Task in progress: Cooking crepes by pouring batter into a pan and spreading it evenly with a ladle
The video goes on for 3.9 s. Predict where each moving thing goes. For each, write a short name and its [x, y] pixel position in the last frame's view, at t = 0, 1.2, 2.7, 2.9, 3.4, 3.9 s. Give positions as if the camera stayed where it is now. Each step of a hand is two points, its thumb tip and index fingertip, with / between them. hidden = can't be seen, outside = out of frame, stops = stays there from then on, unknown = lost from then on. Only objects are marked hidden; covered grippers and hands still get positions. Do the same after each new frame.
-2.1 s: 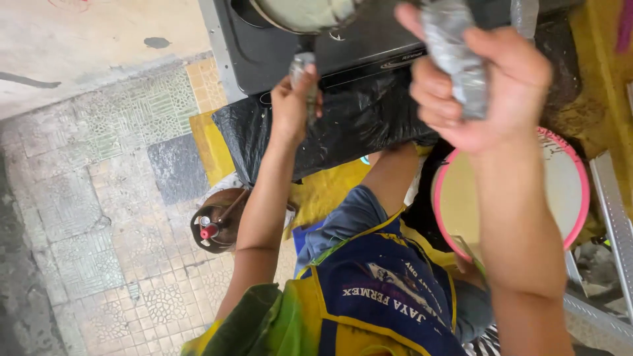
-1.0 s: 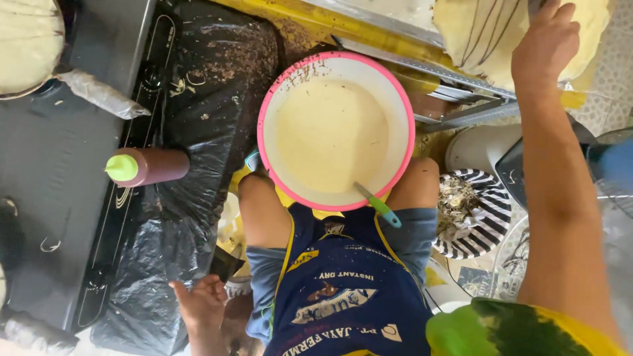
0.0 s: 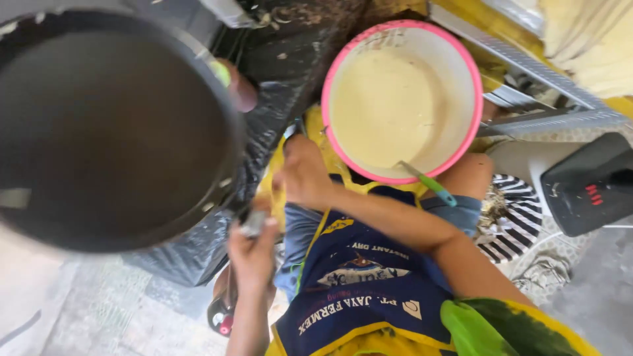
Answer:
black crepe pan with wrapped handle: [109, 129] [389, 146] [354, 123] [366, 120] [379, 115] [353, 97]
chocolate squeeze bottle with green cap: [235, 85] [429, 164] [217, 89] stops
ladle with green handle: [423, 180] [423, 180] [423, 163] [457, 150] [436, 145] [441, 106]
left hand: [278, 220]/[264, 208] [363, 215]/[357, 225] [328, 202]/[316, 212] [332, 185]/[309, 194] [342, 161]/[326, 175] [325, 159]/[329, 175]
right hand: [274, 161]/[270, 171] [423, 189]/[440, 154] [445, 169]/[446, 164] [493, 166]/[491, 171] [490, 181]/[493, 155] [479, 148]/[488, 125]

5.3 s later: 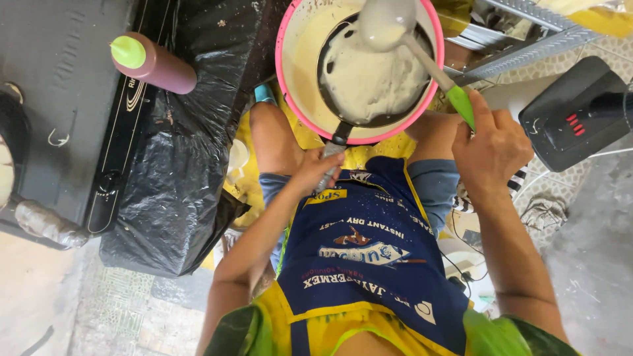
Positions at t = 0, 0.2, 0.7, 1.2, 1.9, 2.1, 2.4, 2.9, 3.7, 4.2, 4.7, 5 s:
black crepe pan with wrapped handle: [374, 71] [390, 69] [372, 57] [359, 75] [356, 49] [348, 71] outside outside outside stops
ladle with green handle: [427, 63] [427, 50] [411, 87] [396, 120] [407, 135] stops
left hand: [344, 157]/[338, 161] [356, 163]/[352, 170] [336, 141]/[330, 146] [298, 134]/[288, 133] [309, 134]/[299, 141] [312, 140]/[305, 156] [244, 62]/[254, 77] outside [263, 63]/[306, 64] [309, 72]/[328, 80] [314, 113]/[282, 86] [169, 215]/[160, 214]
right hand: [469, 120]/[475, 89] [470, 115]/[473, 81] [455, 124]/[461, 98] [419, 138]/[415, 130] [315, 70]/[314, 57] outside outside outside outside outside [305, 67]/[284, 80] [169, 109]/[171, 45]

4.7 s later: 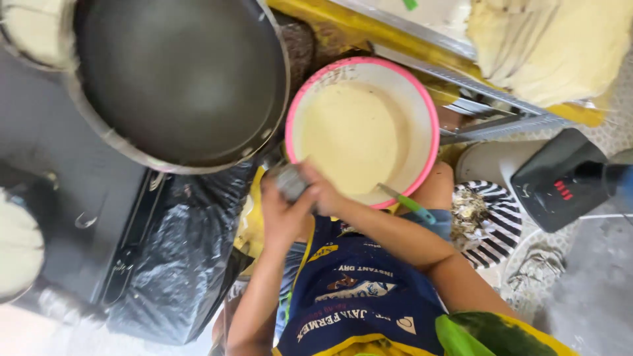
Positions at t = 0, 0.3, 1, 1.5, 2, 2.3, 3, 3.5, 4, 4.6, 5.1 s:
black crepe pan with wrapped handle: [180, 74] [26, 247] [356, 179] [372, 174] [115, 213] [64, 249] [328, 155] [328, 147] [302, 137] [339, 133] [363, 155]
chocolate squeeze bottle with green cap: [178, 153] [178, 153] [384, 215] [416, 227] [251, 142] [191, 158] [183, 158] stops
ladle with green handle: [405, 202] [405, 202] [405, 202] [405, 202] [405, 202] [405, 202] [410, 173] [393, 177] [376, 151] [365, 180] [399, 155]
left hand: [321, 198]/[291, 173] [182, 296]/[172, 294] [323, 253]/[321, 267] [337, 249]/[335, 262] [224, 294]/[229, 297] [207, 321]/[209, 314] [297, 227]/[285, 234] [300, 203]/[293, 218] [286, 205]/[293, 218] [320, 200]/[325, 213] [332, 223]/[325, 231]
right hand: [313, 160]/[293, 164] [187, 192]/[193, 136] [375, 230]/[388, 186] [404, 233]/[421, 200] [245, 161]/[256, 116] [215, 182]/[211, 137] [445, 188]/[445, 185] [452, 206]/[445, 180] [432, 189]/[421, 167] [416, 214]/[410, 196] [437, 205]/[441, 184]

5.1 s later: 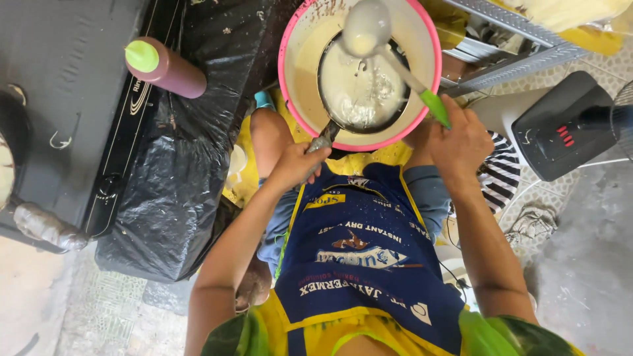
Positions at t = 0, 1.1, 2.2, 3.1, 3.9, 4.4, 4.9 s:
black crepe pan with wrapped handle: [6, 168] [6, 168] [6, 168] [6, 168] outside outside outside
black crepe pan with wrapped handle: [363, 81] [327, 61] [365, 87] [337, 82] outside outside outside
ladle with green handle: [402, 71] [415, 93] [388, 135] hidden [404, 147] stops
left hand: [329, 149]/[322, 160] [299, 145]/[279, 151] [300, 144]/[295, 141] [268, 149]/[273, 151] [37, 219]/[64, 210] [105, 249]/[131, 209] [190, 190]/[219, 180]
right hand: [440, 125]/[446, 100] [436, 136]/[443, 120] [407, 152]/[406, 141] [72, 219]/[95, 209] [267, 103]/[230, 98] [541, 36]/[560, 17] outside

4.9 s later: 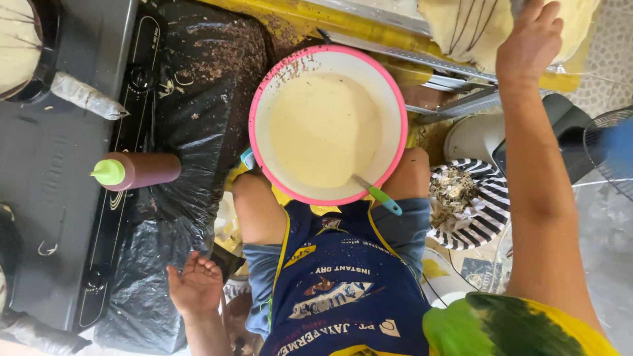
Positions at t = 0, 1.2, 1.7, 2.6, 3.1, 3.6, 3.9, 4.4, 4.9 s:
black crepe pan with wrapped handle: [518, 6] [99, 252] [95, 264] [312, 179] [200, 177] [90, 249] [273, 165] [304, 141] [291, 143]
chocolate squeeze bottle with green cap: [139, 170] [130, 169] [141, 180] [354, 192] [289, 146] [187, 172] [137, 184] stops
ladle with green handle: [376, 193] [376, 193] [376, 193] [376, 193] [376, 193] [376, 193] [359, 194] [389, 178] [326, 181]
left hand: [169, 267]/[195, 255] [176, 320]/[180, 322] [181, 324]/[189, 327] [297, 252]/[294, 264] [234, 278]/[238, 285] [196, 329]/[197, 331] [264, 266]/[252, 267] [268, 213]/[250, 213] [265, 205]/[260, 224]
right hand: [523, 39]/outside [140, 172]/[130, 138] [136, 199]/[135, 158] [348, 225]/[356, 184] [267, 169]/[285, 118] [202, 202]/[191, 169] [376, 194]/[381, 191] [447, 190]/[440, 171] [398, 204]/[381, 178]

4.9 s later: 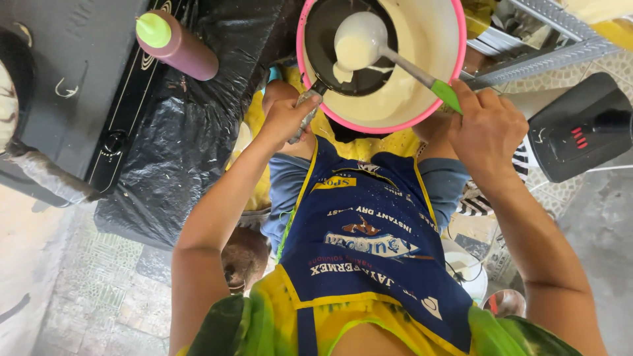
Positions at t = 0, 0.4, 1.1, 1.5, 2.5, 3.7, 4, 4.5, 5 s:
black crepe pan with wrapped handle: [350, 44] [334, 35] [377, 63] [397, 65] [392, 54] outside outside outside outside
ladle with green handle: [405, 65] [407, 27] [418, 63] [442, 57] [415, 106] [415, 122] stops
left hand: [319, 96]/[307, 118] [314, 112]/[323, 127] [349, 107]/[342, 125] [355, 133]/[343, 143] [317, 110]/[306, 99] [307, 84]/[307, 98] outside outside [335, 70]/[348, 94]
right hand: [465, 114]/[458, 80] [460, 87]/[461, 50] [445, 116]/[456, 93] [459, 115]/[473, 93] [431, 130]/[433, 116] outside outside [533, 16]/[496, 6] outside

